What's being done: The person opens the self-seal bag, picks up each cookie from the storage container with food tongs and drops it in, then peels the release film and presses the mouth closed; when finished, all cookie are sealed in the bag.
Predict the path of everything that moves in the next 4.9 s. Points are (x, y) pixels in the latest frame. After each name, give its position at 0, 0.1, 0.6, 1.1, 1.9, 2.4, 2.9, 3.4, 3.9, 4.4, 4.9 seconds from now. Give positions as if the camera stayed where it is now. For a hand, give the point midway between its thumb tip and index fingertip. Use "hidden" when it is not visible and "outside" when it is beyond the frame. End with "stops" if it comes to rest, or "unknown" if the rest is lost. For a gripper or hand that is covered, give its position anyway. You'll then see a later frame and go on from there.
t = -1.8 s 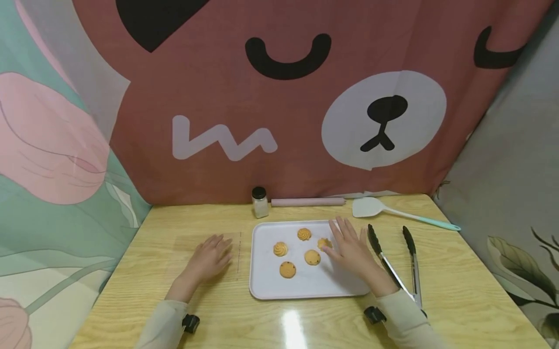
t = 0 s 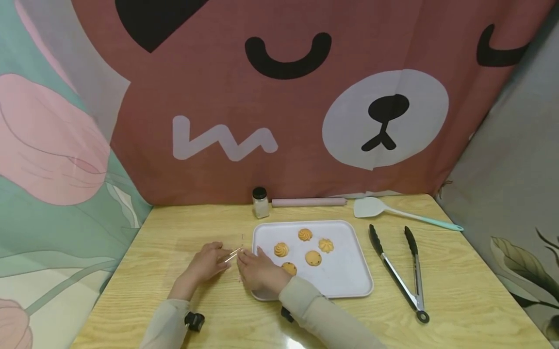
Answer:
left hand: (232, 259) (232, 259) (228, 256) (224, 248) (221, 245) (223, 246) stops
right hand: (240, 269) (240, 269) (241, 269) (241, 268) (241, 268) (248, 259) (305, 246) (365, 239) (402, 242) (405, 260) (405, 261)

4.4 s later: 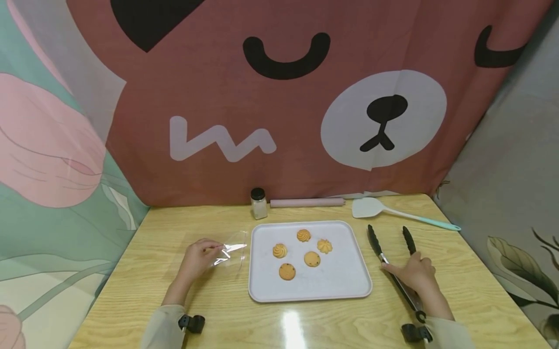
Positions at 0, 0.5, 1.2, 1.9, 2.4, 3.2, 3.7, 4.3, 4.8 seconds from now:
black-tipped metal tongs: (402, 270) (402, 270) (401, 269) (394, 253) (375, 251) (342, 256) (327, 265) (318, 266) (317, 265)
right hand: (403, 260) (404, 261) (404, 258) (395, 246) (378, 242) (341, 251) (323, 261) (314, 262) (312, 260)

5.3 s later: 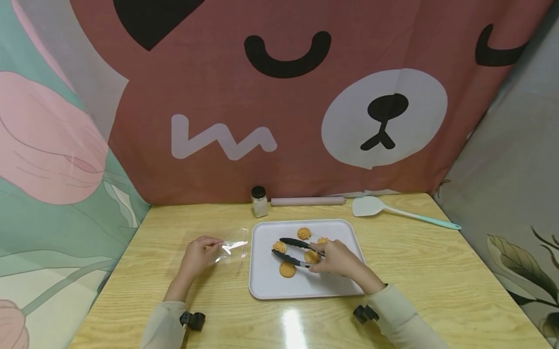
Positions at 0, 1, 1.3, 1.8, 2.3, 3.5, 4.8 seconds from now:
black-tipped metal tongs: (317, 262) (316, 261) (315, 261) (316, 259) (310, 259) (278, 255) (264, 255)
swirled butter cookie: (279, 248) (278, 247) (278, 247) (278, 245) (272, 247) (238, 246) (220, 250)
right hand: (312, 258) (310, 257) (310, 257) (310, 257) (304, 257) (268, 253) (255, 255)

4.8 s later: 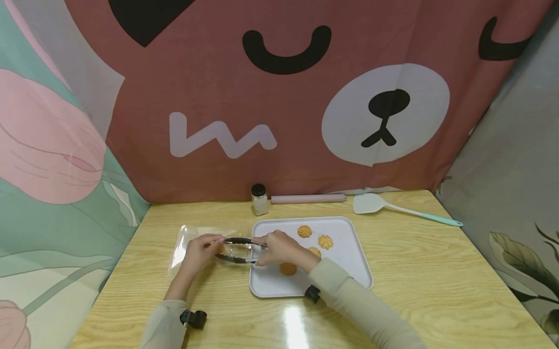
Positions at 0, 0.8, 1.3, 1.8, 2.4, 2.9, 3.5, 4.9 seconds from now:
black-tipped metal tongs: (264, 253) (262, 255) (269, 254) (285, 254) (309, 250) (330, 246) (342, 244) (339, 245)
right hand: (255, 254) (253, 254) (261, 253) (277, 252) (303, 246) (325, 240) (337, 240) (334, 241)

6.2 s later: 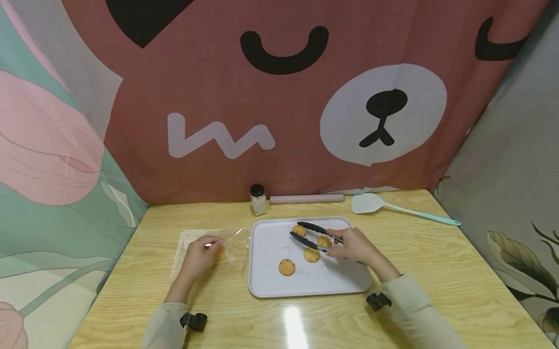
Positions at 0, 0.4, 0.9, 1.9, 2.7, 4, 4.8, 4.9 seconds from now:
black-tipped metal tongs: (334, 245) (327, 247) (306, 252) (272, 253) (260, 251) (281, 256) (313, 262) (316, 263)
ridged butter cookie: (299, 231) (291, 232) (268, 239) (233, 247) (224, 243) stops
right hand: (329, 243) (322, 244) (300, 249) (264, 251) (251, 249) (273, 254) (307, 261) (310, 263)

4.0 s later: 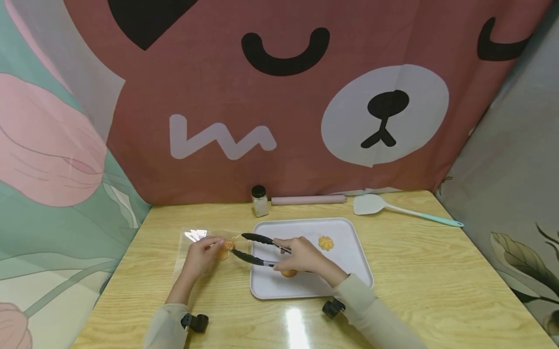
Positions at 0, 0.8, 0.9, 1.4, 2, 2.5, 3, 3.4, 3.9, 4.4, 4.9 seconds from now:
black-tipped metal tongs: (282, 257) (314, 263) (317, 264) (330, 275) (332, 278) (333, 278) (331, 275) (321, 270) (303, 261) (283, 255) (275, 254)
chocolate chip cookie: (288, 270) (288, 270) (288, 270) (288, 270) (288, 270) (288, 268) (286, 264) (277, 259) (261, 252) (243, 251) (235, 250)
right hand: (275, 255) (308, 262) (311, 264) (323, 273) (326, 278) (326, 278) (324, 275) (314, 268) (298, 260) (279, 255) (269, 254)

